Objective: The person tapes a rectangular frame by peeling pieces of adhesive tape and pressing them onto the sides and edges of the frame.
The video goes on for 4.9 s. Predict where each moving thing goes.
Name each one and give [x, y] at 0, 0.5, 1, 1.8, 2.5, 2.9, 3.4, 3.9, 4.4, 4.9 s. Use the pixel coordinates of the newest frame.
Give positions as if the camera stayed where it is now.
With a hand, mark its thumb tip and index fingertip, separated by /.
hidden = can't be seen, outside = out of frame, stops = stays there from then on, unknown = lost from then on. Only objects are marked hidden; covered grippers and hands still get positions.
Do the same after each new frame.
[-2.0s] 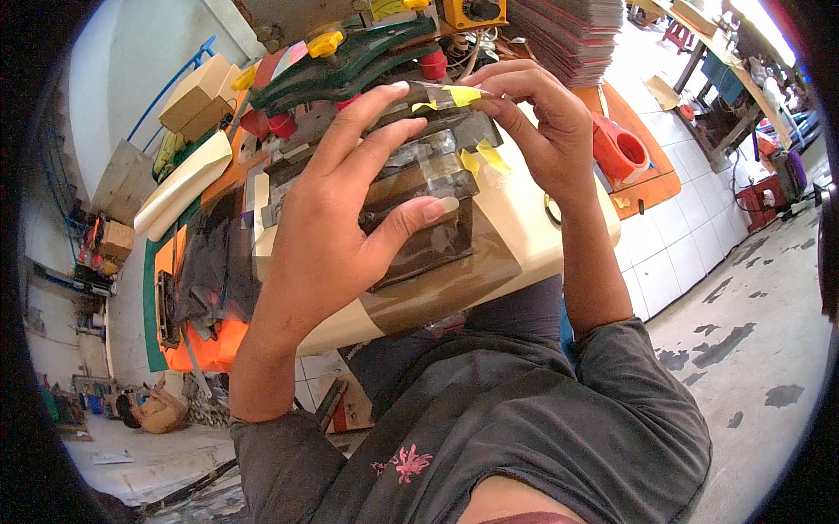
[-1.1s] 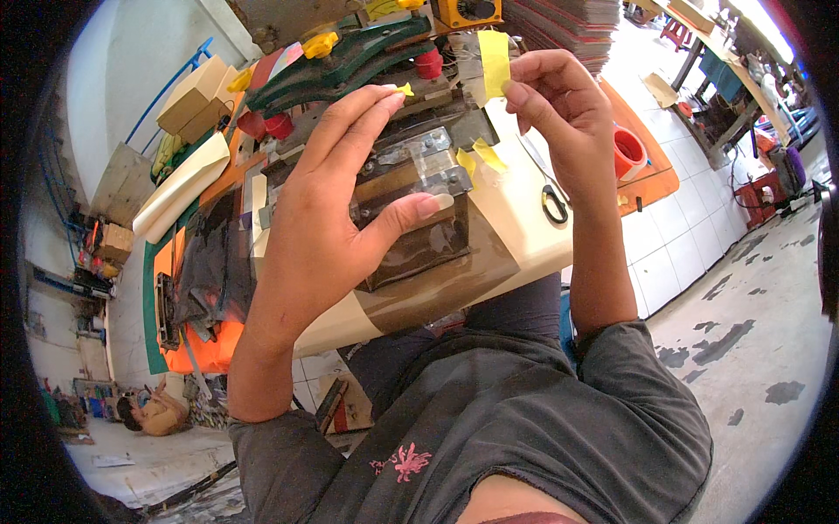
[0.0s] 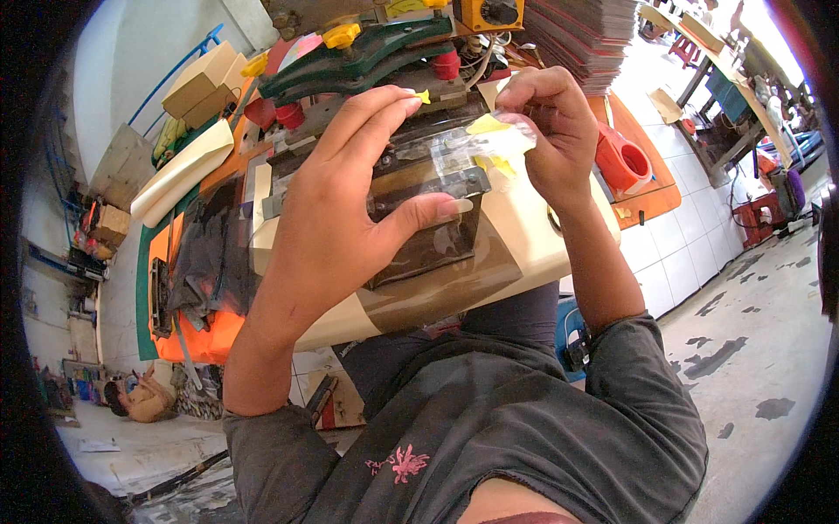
clear tape piece with yellow strip: [490, 126] [508, 112] [500, 117] [459, 138] [444, 148] [468, 118] [444, 146] stops
small yellow tape scrap: [422, 97] [421, 99] [421, 101] [421, 103] [417, 100] [420, 103] [419, 103] [414, 100] [411, 128] [409, 129]
left hand: [442, 205]/[420, 99] [442, 202]/[419, 104] [441, 203]/[419, 105] [438, 205]/[416, 105] [437, 207]/[418, 105] [436, 208]/[413, 108] [434, 207]/[414, 108] [438, 208]/[413, 106] [437, 212]/[408, 132] [440, 215]/[405, 136]
right hand: [496, 119]/[500, 91] [514, 105]/[523, 76] [523, 121]/[519, 103] [464, 142]/[457, 56] [453, 167]/[445, 66] [466, 140]/[467, 40] [457, 170]/[447, 66] [458, 181]/[447, 72] [459, 184]/[466, 65] [460, 180]/[482, 50]

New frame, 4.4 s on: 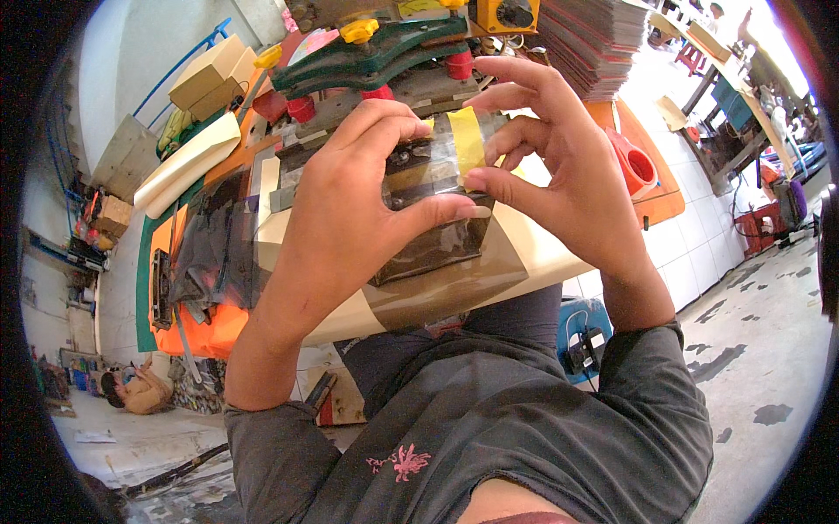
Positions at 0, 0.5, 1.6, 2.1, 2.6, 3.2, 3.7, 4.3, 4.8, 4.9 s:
clear tape piece with yellow strip: [467, 144] [462, 146] [468, 148] [473, 159] [471, 156] [473, 152] [483, 146] [483, 159] [475, 155] [474, 155]
left hand: [451, 209]/[425, 128] [454, 212]/[423, 132] [454, 215]/[421, 136] [460, 210]/[420, 146] [472, 208]/[416, 142] [472, 208]/[415, 140] [465, 206]/[414, 145] [464, 208]/[415, 145] [451, 210]/[419, 147] [451, 210]/[419, 147]
right hand: [475, 182]/[486, 64] [475, 178]/[502, 51] [501, 132]/[495, 108] [469, 146]/[480, 132] [465, 140]/[475, 131] [468, 136]/[476, 130] [482, 124]/[491, 112] [478, 155]/[487, 131] [472, 176]/[480, 128] [473, 179]/[481, 127]

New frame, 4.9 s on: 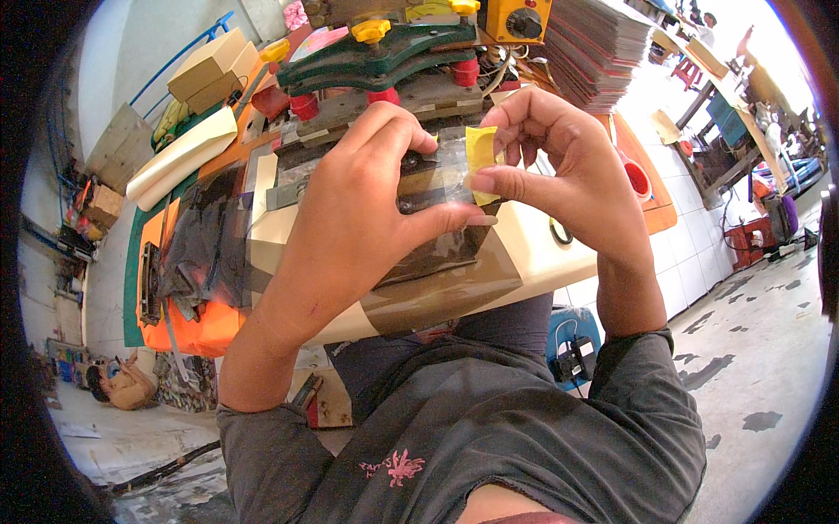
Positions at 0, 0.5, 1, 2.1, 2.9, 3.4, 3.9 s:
left hand: [456, 215]/[427, 151] [464, 217]/[425, 153] [471, 222]/[430, 158] [472, 216]/[429, 154] stops
right hand: [479, 186]/[489, 135] [475, 185]/[483, 123] [475, 147]/[483, 139] [475, 141]/[486, 131] [467, 141]/[474, 130] [470, 142]/[469, 119] [470, 138]/[473, 116]

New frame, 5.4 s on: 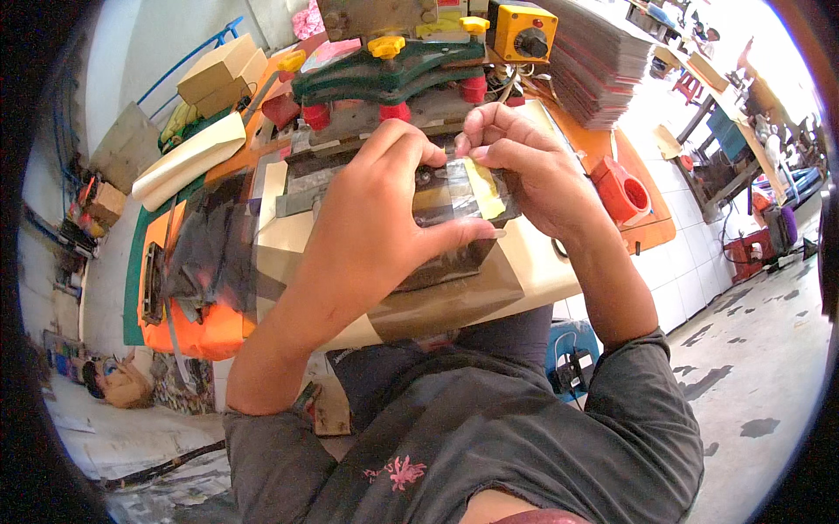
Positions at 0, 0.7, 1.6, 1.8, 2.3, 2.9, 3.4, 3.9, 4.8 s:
clear tape piece with yellow strip: [481, 187] [481, 192] [482, 189] [481, 191] [479, 189] [482, 192] [480, 187] [476, 179] [464, 180]
small yellow tape scrap: hidden [434, 161] hidden hidden hidden hidden [432, 150] [430, 149] [441, 143]
left hand: [482, 233]/[437, 163] [481, 232]/[435, 155] [484, 229]/[439, 134] [486, 231]/[435, 138] [480, 228]/[440, 139] [471, 227]/[437, 142] [478, 225]/[435, 145] [469, 224]/[432, 141] [470, 220]/[440, 138]
right hand: [482, 151]/[469, 127] [472, 154]/[462, 133] [482, 160]/[457, 158] [492, 160]/[458, 152] [520, 152]/[470, 154] [499, 188]/[460, 152] [493, 265]/[445, 191] [533, 272]/[481, 202] [481, 223]/[472, 166]

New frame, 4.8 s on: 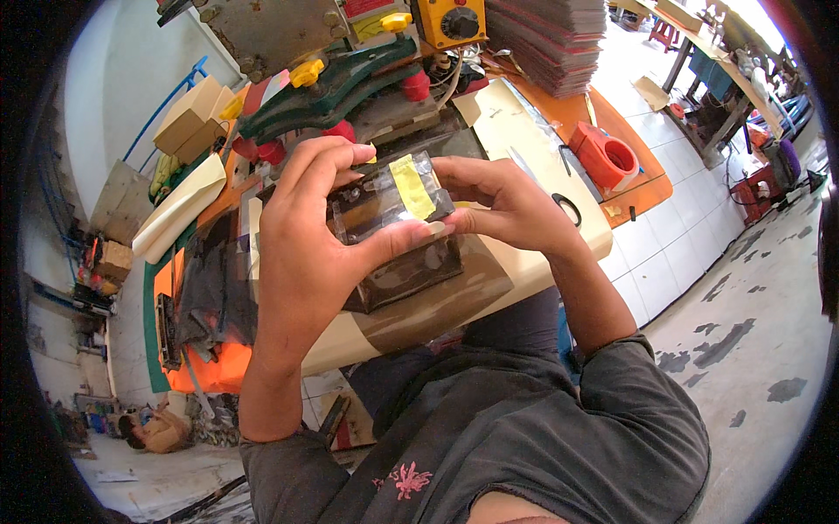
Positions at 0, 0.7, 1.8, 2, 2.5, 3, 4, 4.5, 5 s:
clear tape piece with yellow strip: [412, 186] [415, 186] [411, 169] [413, 171] [412, 186] stops
small yellow tape scrap: [371, 159] [367, 147] [339, 133] [336, 135] [316, 154] [229, 177] [373, 305] [401, 308] [426, 311]
left hand: [418, 229]/[369, 153] [419, 222]/[361, 145] [299, 149]/[333, 130] [299, 149]/[329, 133] [278, 162]/[297, 142] [198, 203]/[184, 156] [363, 354]/[318, 300] [399, 357]/[385, 334] [414, 356]/[397, 330]
right hand: [441, 225]/[424, 167] [438, 226]/[420, 152] [427, 245]/[390, 217] [427, 245]/[393, 219] [408, 257]/[380, 170] [411, 242]/[421, 112] [422, 250]/[443, 140] [438, 335]/[439, 290] [444, 328]/[447, 311]

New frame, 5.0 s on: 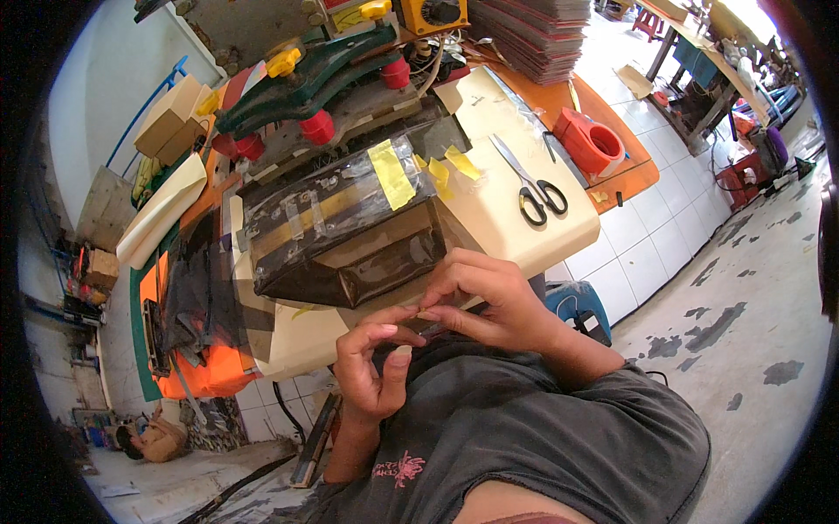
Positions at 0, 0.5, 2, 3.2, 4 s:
small yellow tape scrap: [412, 304] [435, 305] [470, 142] hidden hidden
left hand: [402, 351]/[383, 324] [399, 342]/[369, 316] [404, 344]/[385, 318] [286, 342]/[266, 321] [263, 304]/[214, 264]
right hand: [432, 320]/[434, 303] [449, 300]/[453, 289] [471, 140]/[480, 144] [479, 169]/[463, 137] [420, 222]/[401, 158]

